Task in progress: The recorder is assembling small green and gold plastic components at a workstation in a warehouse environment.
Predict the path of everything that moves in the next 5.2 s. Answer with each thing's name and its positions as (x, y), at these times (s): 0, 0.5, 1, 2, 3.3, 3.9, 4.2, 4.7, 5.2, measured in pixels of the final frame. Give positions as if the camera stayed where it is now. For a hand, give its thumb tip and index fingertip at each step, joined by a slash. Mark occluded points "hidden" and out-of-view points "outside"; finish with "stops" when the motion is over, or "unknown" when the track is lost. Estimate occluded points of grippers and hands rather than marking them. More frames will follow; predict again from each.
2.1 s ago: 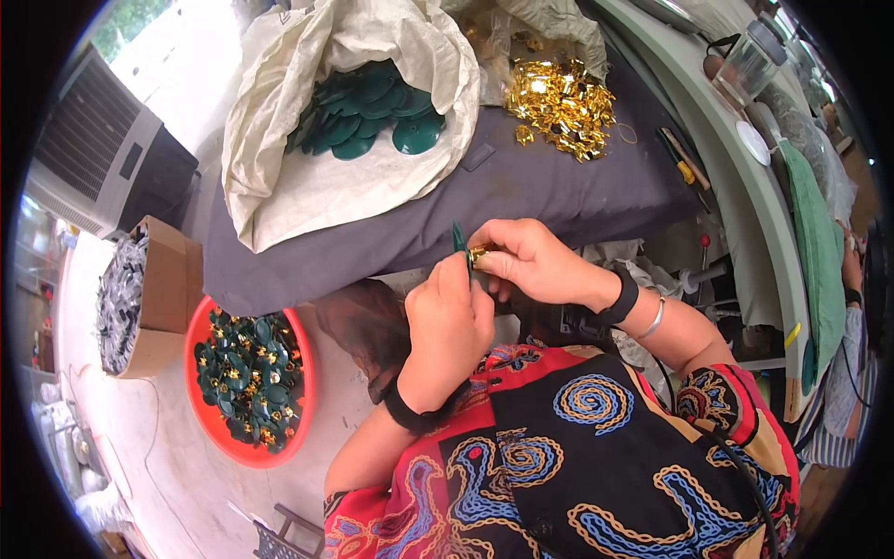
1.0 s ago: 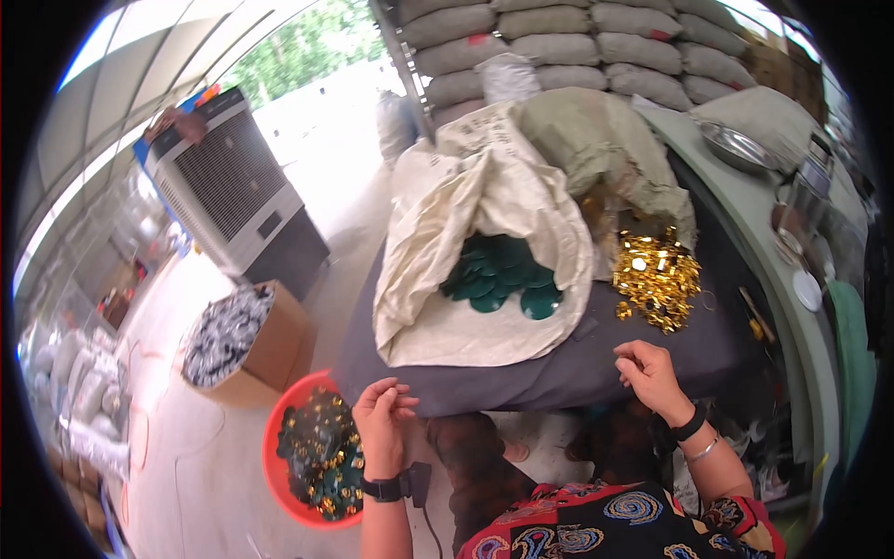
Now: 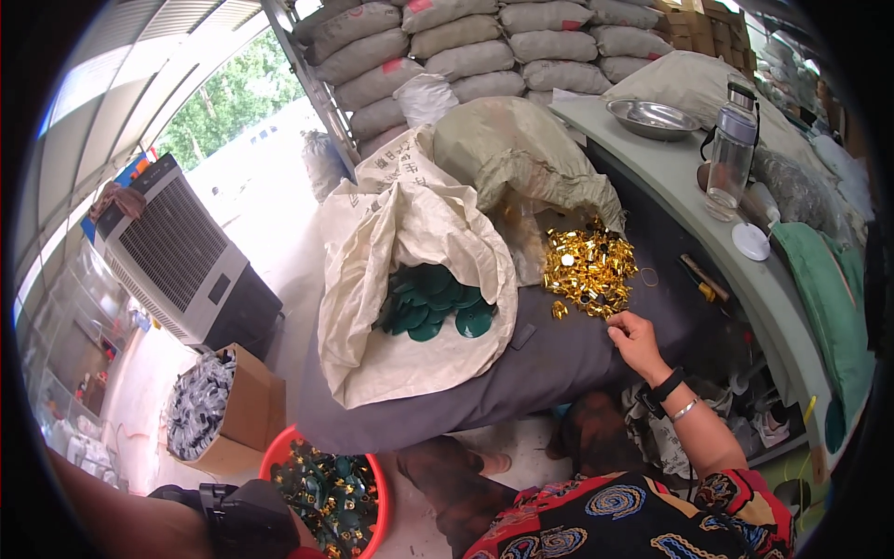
right hand: (611, 331)/(608, 325) (613, 331)/(614, 328) (614, 330)/(614, 325) (613, 329)/(610, 321) (639, 311)/(644, 315) (644, 311)/(648, 313) (649, 316)/(652, 317) (578, 270)/(577, 263) (538, 265)/(529, 256)

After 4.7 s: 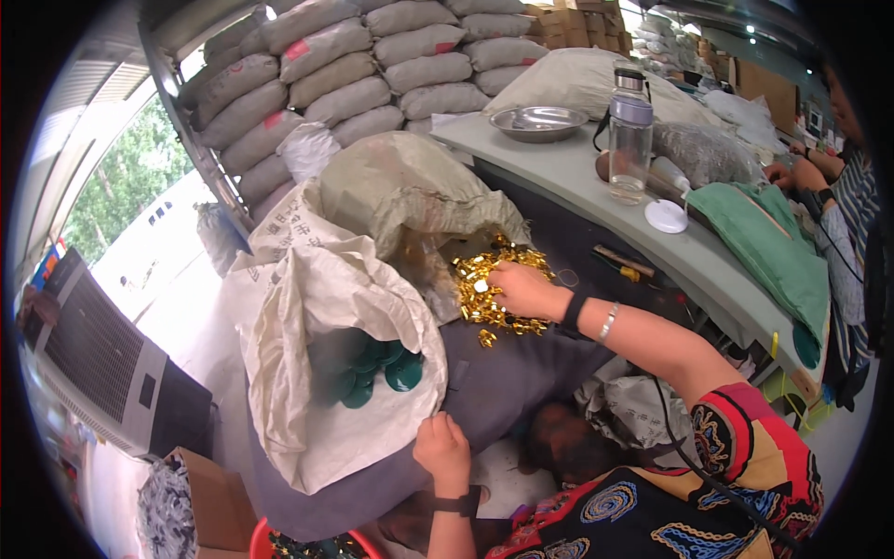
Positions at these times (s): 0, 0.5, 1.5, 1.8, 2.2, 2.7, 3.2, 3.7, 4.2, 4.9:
left hand: (449, 418)/(445, 417) (453, 420)/(450, 417) (451, 417)/(446, 413) (455, 422)/(452, 418) (398, 417)/(402, 412) (274, 378)/(263, 378) (312, 349)/(306, 336) (402, 289)/(396, 274) (293, 410)/(298, 408) unknown
right hand: (499, 295)/(496, 288) (456, 299)/(444, 292) (494, 354)/(495, 351) (496, 359)/(494, 354) (501, 387)/(498, 376) (503, 384)/(496, 366) (491, 386)/(496, 382) (486, 389)/(494, 385) (494, 382)/(492, 370) (482, 392)/(486, 384)

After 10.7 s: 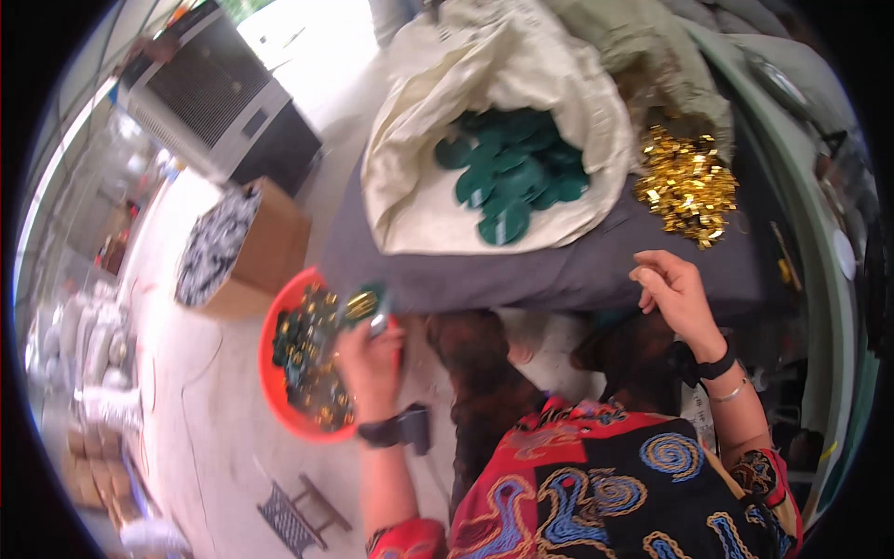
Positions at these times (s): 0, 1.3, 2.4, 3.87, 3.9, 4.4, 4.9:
green plastic disc: hidden (451, 206) (501, 240) hidden hidden hidden hidden
left hand: (384, 332)/(384, 316) (458, 206)/(454, 202) (500, 225)/(499, 220) (303, 343)/(302, 329) (303, 344)/(302, 331) (474, 224)/(453, 206) (482, 234)/(463, 222)
right hand: (639, 273)/(632, 263) (663, 231)/(663, 228) (644, 281)/(649, 271) (670, 246)/(682, 229) (677, 246)/(689, 230) (688, 238)/(697, 234) (691, 242)/(698, 232)

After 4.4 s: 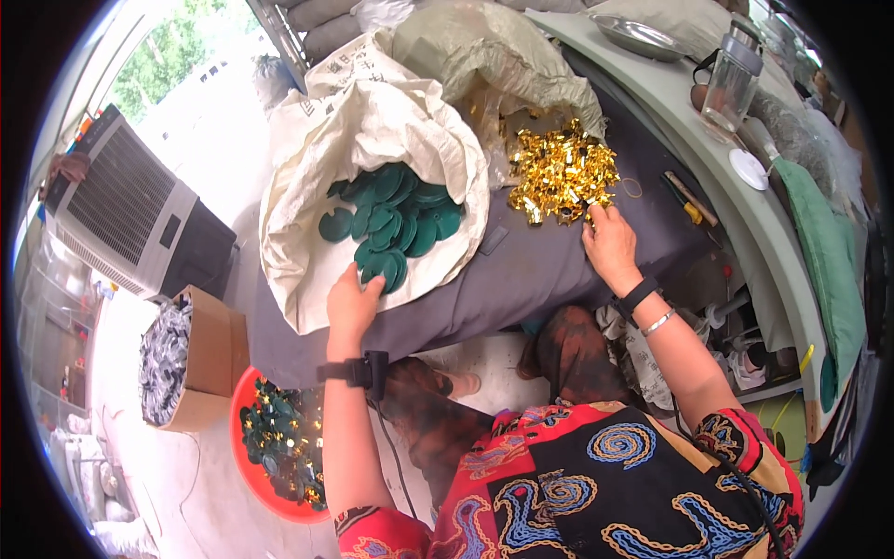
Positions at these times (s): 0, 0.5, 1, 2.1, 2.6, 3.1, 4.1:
green plastic disc: (379, 273) (378, 286) (484, 322) (472, 340) hidden hidden hidden
small gold plastic cap: (590, 217) (593, 220) (511, 318) (485, 340) hidden hidden hidden
green plastic disc: hidden (397, 268) (397, 268) (397, 268) (397, 268) (392, 258) (495, 319)
left hand: (377, 282)/(355, 271) (386, 290)/(367, 284) (496, 333)/(492, 320) (478, 359)/(478, 341) (293, 396)/(279, 384) (404, 272)/(380, 264) (489, 324)/(485, 318)
right hand: (587, 226)/(595, 219) (590, 229)/(594, 217) (515, 330)/(504, 311) (489, 336)/(483, 342) (565, 234)/(565, 211) (564, 235)/(568, 219) (523, 324)/(517, 305)

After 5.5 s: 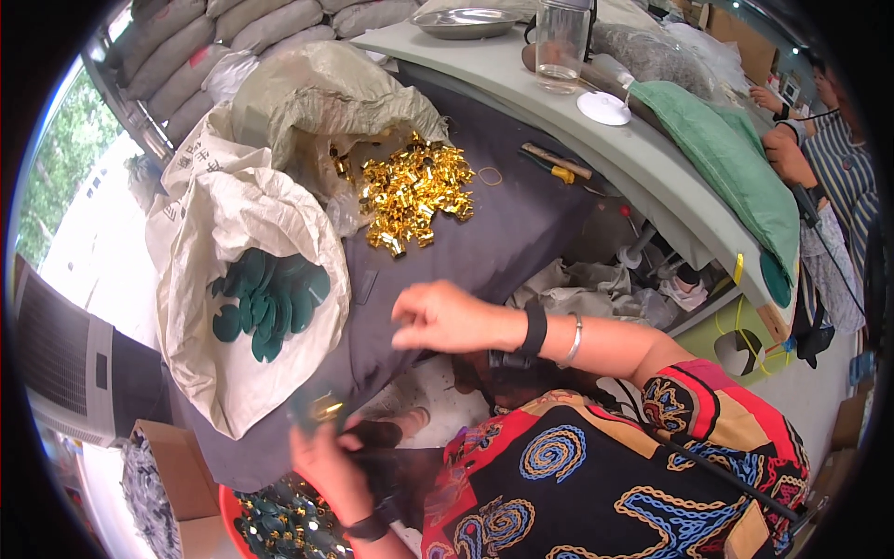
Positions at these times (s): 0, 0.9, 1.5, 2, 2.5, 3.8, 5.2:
green plastic disc: hidden (266, 332) (305, 365) (386, 370) hidden hidden hidden
small gold plastic cap: hidden (431, 250) (432, 253) (401, 354) (406, 355) hidden hidden
left hand: (323, 427)/(316, 410) (268, 344)/(258, 328) (302, 371)/(297, 365) (397, 375)/(393, 367) (411, 380)/(401, 377) (254, 455)/(251, 448) (389, 372)/(390, 365)
right hand: (403, 338)/(409, 319) (435, 255)/(439, 245) (434, 262)/(423, 242) (408, 360)/(396, 353) (396, 368)/(402, 362) (407, 269)/(395, 248) (407, 357)/(391, 343)

